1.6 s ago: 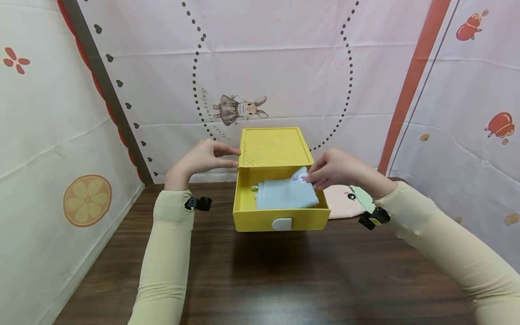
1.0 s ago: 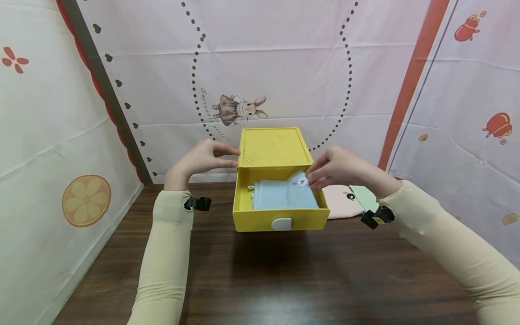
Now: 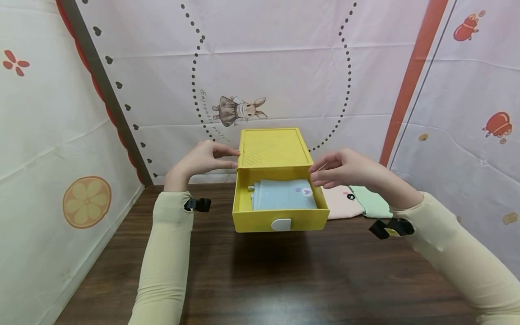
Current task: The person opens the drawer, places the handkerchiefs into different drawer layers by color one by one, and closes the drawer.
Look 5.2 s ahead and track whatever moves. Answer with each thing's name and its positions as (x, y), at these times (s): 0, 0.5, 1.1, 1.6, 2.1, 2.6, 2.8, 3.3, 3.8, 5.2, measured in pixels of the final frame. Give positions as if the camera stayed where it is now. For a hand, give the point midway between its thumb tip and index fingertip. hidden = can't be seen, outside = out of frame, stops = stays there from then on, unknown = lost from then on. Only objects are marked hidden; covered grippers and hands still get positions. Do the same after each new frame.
right hand: (309, 177) (313, 183) (314, 197) (313, 212) (308, 226) (298, 240) (294, 242) (287, 239) (285, 235) (284, 216)

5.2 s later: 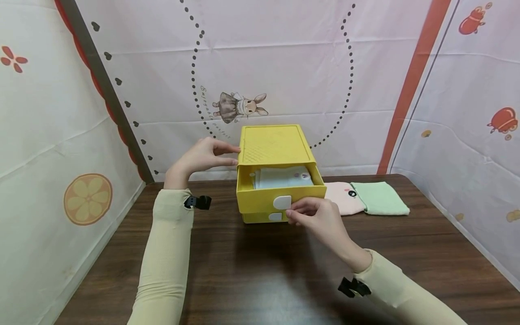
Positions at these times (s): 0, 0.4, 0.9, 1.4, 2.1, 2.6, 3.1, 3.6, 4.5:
yellow drawer with white handle: (280, 190) (280, 189) (279, 187) (278, 183) (277, 181) (277, 178) stops
right hand: (285, 213) (284, 209) (282, 203) (281, 198) (280, 191) (279, 188) (278, 184) (278, 184) (283, 196)

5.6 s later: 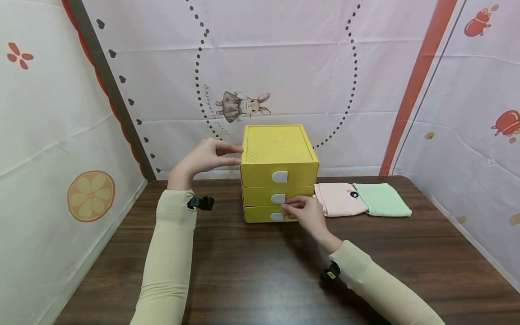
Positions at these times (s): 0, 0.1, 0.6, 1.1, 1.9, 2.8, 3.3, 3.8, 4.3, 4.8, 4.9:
yellow drawer with white handle: (278, 197) (278, 197) (278, 199) (280, 202) (280, 207) (281, 211) (281, 213) (281, 216) stops
right hand: (280, 205) (280, 206) (280, 209) (282, 217) (285, 227) (284, 236) (284, 240) (285, 246) (285, 248) stops

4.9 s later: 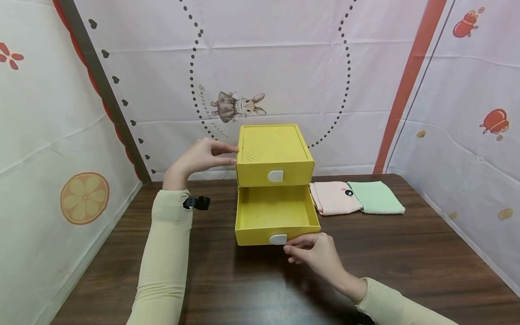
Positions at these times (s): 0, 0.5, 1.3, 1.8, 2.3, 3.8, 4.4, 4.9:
right hand: (282, 249) (287, 253) (312, 254) (324, 240) (341, 223) (384, 194) (393, 195) (392, 197)

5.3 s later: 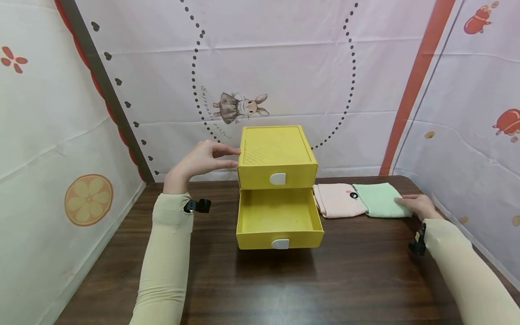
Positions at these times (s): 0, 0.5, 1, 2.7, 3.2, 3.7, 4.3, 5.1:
light green handkerchief: (383, 200) (383, 199) (385, 198) (400, 196) (401, 195) (398, 195) (391, 198) (379, 201)
right hand: (399, 199) (398, 197) (400, 193) (414, 188) (415, 186) (411, 187) (405, 191) (396, 192)

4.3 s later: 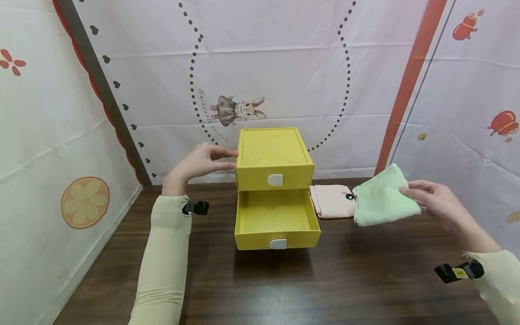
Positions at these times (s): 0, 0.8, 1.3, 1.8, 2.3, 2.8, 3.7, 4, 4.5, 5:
light green handkerchief: (385, 198) (374, 200) (363, 200) (350, 201) (338, 201) (319, 200) (307, 211) stops
right hand: (399, 191) (390, 191) (378, 191) (366, 190) (350, 189) (330, 188) (313, 198) (316, 200) (322, 206) (321, 203)

